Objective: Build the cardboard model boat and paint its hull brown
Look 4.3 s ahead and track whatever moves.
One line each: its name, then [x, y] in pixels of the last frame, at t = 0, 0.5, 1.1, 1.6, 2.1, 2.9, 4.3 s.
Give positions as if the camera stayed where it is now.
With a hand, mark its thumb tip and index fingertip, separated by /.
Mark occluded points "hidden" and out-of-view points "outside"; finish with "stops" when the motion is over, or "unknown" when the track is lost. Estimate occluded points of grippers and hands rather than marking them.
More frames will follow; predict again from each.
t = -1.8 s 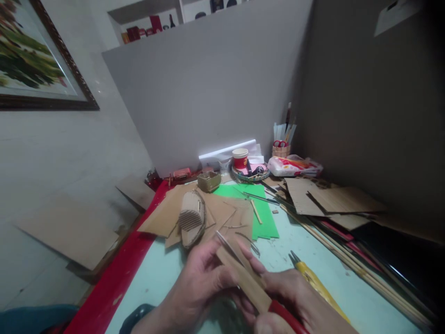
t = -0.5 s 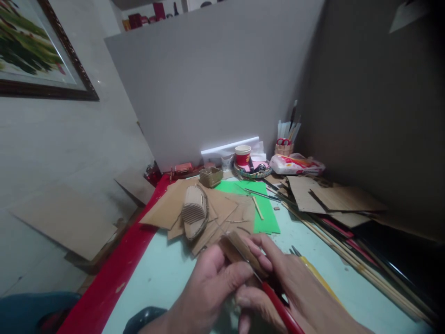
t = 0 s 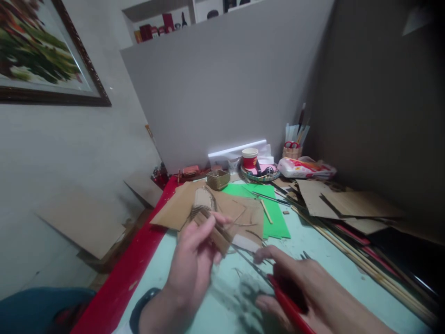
red-handled scissors: [275, 288] [309, 253] [285, 269] [297, 261] [291, 266] [310, 246] [342, 235]
cardboard model boat: [204, 203] [204, 203] [204, 203] [204, 203] [204, 203] [208, 209] [278, 242]
long cardboard strip: [216, 234] [236, 247] [255, 253] [262, 246] [265, 257] [288, 256] [319, 233]
short cardboard strip: [211, 234] [230, 249] [246, 257] [237, 257] [251, 262] hidden [261, 223]
left hand: [217, 216]/[225, 222] [237, 233]/[247, 242] [253, 237]/[246, 224] [244, 233]/[251, 240] [279, 263]/[276, 269] [214, 209]/[207, 184] [288, 254]/[270, 200]
right hand: [256, 295]/[255, 273] [278, 253]/[280, 247] [262, 274]/[266, 251] [273, 235]/[277, 245] [271, 280]/[273, 262] [281, 248]/[278, 238] [313, 230]/[317, 217]

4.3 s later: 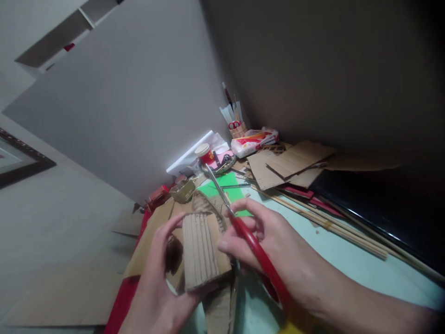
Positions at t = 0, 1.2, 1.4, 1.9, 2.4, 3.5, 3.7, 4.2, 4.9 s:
red-handled scissors: [243, 232] [241, 237] [240, 237] [241, 238] [239, 237] [226, 243] [223, 245] [216, 248] [217, 258]
cardboard model boat: [209, 260] [209, 266] [209, 265] [209, 266] [206, 263] [190, 245] [191, 248] [146, 246] [154, 248]
long cardboard strip: [220, 243] [218, 249] [219, 248] [218, 249] [217, 248] [209, 265] [206, 266] [201, 270] [201, 286]
left hand: [216, 271]/[186, 218] [222, 278]/[190, 221] [225, 275]/[191, 222] [223, 276]/[191, 223] [213, 276]/[185, 223] [194, 250]/[178, 216] [196, 253]/[177, 218] [144, 235]/[135, 226] [151, 240]/[134, 225]
right hand: [201, 251]/[228, 217] [213, 255]/[223, 222] [213, 258]/[223, 223] [213, 252]/[222, 225] [210, 254]/[223, 225] [193, 261]/[213, 237] [188, 263]/[213, 237] [182, 269]/[208, 246] [188, 288]/[203, 250]

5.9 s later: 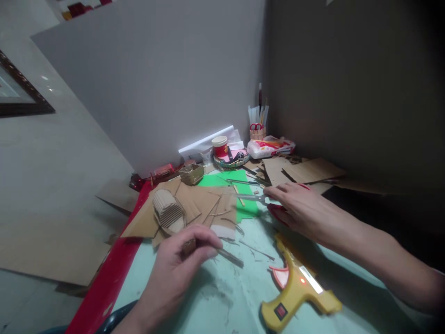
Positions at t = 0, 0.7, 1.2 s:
red-handled scissors: [273, 201] [262, 221] [266, 198]
long cardboard strip: [226, 255] [205, 239] [203, 231]
short cardboard strip: [189, 247] [175, 241] [177, 239]
left hand: [215, 241]/[219, 247] [203, 238]/[194, 234] [203, 228]/[206, 221]
right hand: [275, 204]/[271, 204] [246, 230]/[241, 208] [265, 204]/[266, 203]

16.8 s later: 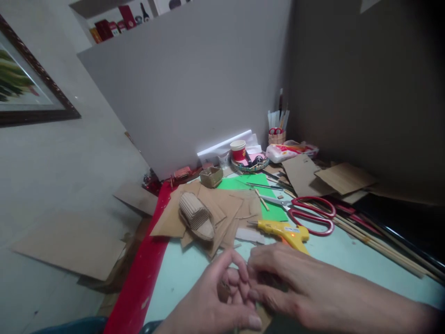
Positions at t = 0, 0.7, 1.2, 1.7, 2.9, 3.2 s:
cardboard model boat: [197, 217] [197, 217] [197, 217] [199, 214] [248, 248] [249, 250]
long cardboard strip: [259, 317] [245, 302] [251, 265] [257, 233] [270, 234] [269, 237]
left hand: outside/[245, 282] [246, 304]/[242, 274] [244, 294]/[236, 265] [202, 214]/[186, 183] [265, 264]/[229, 206] [266, 266]/[232, 208]
right hand: [249, 287]/[257, 295] [259, 285]/[263, 290] [263, 288]/[263, 292] [260, 235]/[269, 238] [279, 245]/[277, 240] [283, 250]/[279, 244]

